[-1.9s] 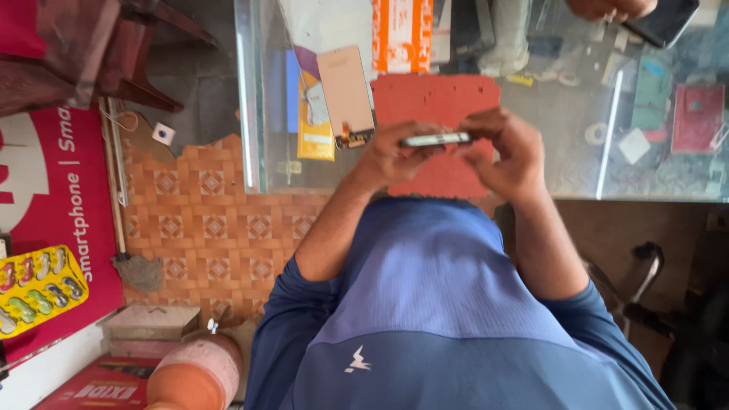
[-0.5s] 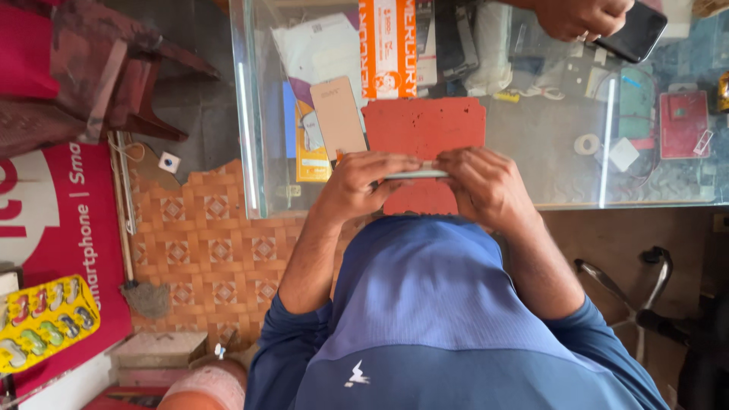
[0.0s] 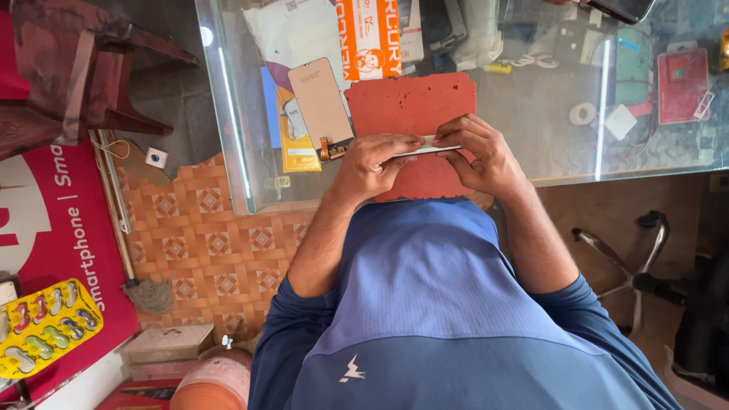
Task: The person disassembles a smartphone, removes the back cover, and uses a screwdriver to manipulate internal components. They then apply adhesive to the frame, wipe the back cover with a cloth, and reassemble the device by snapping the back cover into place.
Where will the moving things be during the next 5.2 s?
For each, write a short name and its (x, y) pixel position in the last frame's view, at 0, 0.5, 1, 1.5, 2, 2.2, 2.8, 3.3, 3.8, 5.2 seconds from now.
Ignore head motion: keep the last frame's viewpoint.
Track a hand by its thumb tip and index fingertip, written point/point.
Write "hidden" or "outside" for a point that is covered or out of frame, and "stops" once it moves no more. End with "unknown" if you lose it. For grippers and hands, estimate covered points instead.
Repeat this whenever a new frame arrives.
pale green smartphone: (421, 148) (434, 147) (439, 146) (434, 146) (423, 148) (421, 146) (439, 127) (419, 135) (396, 159) (432, 147)
left hand: (410, 157)/(417, 145) (420, 152)/(428, 138) (422, 155)/(437, 132) (421, 151)/(429, 135) (396, 159)/(410, 144) (398, 159)/(413, 143) (418, 146)/(419, 131) (401, 141)/(403, 119) (358, 151)/(367, 125) (418, 153)/(432, 134)
right hand: (444, 155)/(437, 143) (459, 151)/(465, 129) (462, 153)/(454, 140) (462, 153)/(448, 138) (445, 157)/(440, 143) (449, 157)/(437, 145) (467, 137)/(501, 91) (438, 167)/(448, 148) (429, 183)/(432, 169) (451, 153)/(454, 136)

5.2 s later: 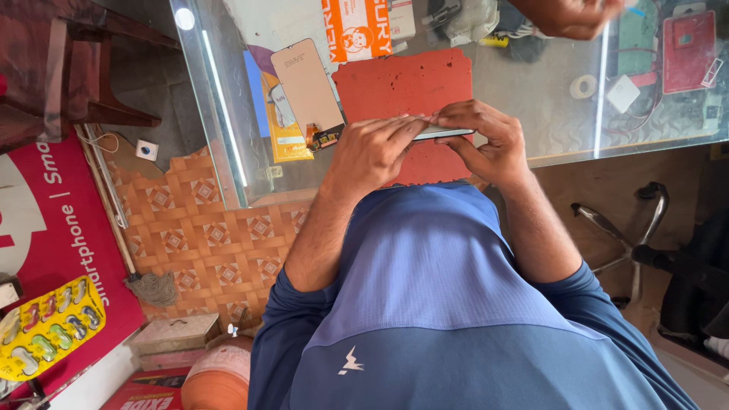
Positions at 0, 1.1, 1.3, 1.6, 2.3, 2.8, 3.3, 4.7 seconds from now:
pale green smartphone: (421, 133) (438, 142) (437, 141) (429, 140) (419, 137) (424, 145) (432, 138) (435, 129)
left hand: (408, 140)/(421, 120) (414, 149)/(431, 126) (424, 148)/(429, 130) (431, 149)/(428, 125) (381, 149)/(381, 124) (416, 160)/(417, 145) (414, 151)/(428, 133) (418, 134)/(425, 124)
right hand: (441, 139)/(444, 121) (450, 143)/(462, 128) (449, 148)/(462, 124) (444, 141)/(453, 129) (439, 144)/(448, 127) (448, 146)/(444, 137) (447, 140)/(452, 131) (457, 135)/(456, 120)

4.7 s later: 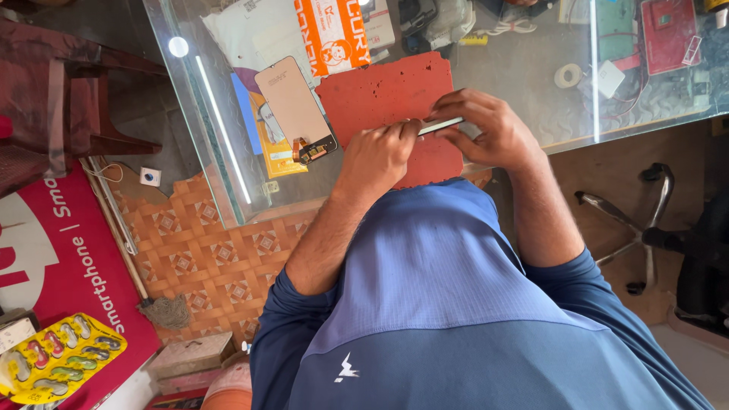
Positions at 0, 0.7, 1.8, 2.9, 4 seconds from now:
pale green smartphone: (421, 130) (409, 130) (397, 135) (404, 117) (418, 122)
left hand: (405, 136)/(411, 126) (402, 143)/(401, 126) (385, 148)/(366, 146) (403, 139)/(406, 132) (413, 155)/(402, 97)
right hand: (444, 134)/(440, 120) (434, 139)/(429, 118) (421, 135)/(424, 126) (431, 120)/(427, 110) (431, 113)/(442, 76)

